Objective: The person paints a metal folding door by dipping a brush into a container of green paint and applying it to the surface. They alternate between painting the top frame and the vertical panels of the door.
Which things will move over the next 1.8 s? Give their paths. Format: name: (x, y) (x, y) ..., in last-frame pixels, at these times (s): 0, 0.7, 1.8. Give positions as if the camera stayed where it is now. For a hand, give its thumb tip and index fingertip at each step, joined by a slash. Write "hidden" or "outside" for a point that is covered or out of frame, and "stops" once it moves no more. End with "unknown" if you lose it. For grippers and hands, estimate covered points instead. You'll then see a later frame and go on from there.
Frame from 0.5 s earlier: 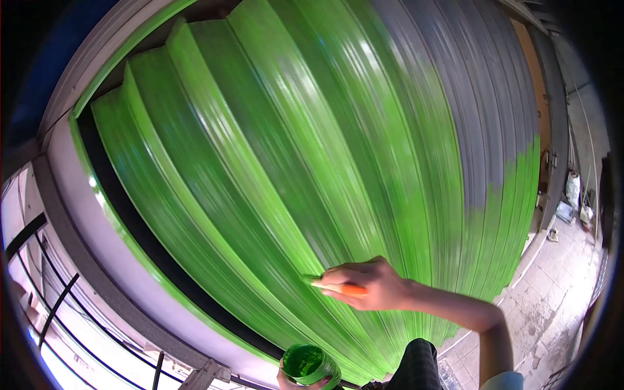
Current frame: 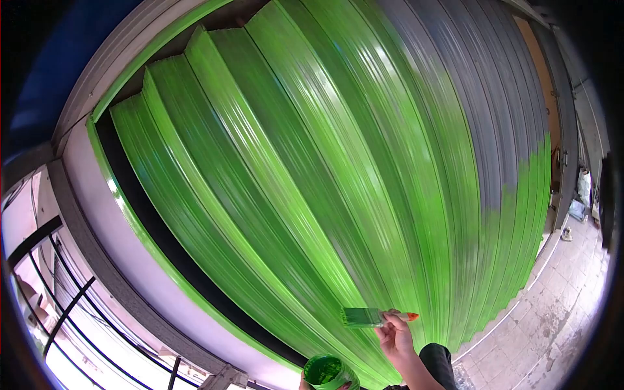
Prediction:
orange-handled paintbrush: (379, 317) (383, 318) (385, 350)
right hand: (388, 314)/(392, 314) (390, 315)/(392, 319) (393, 345)/(386, 345)

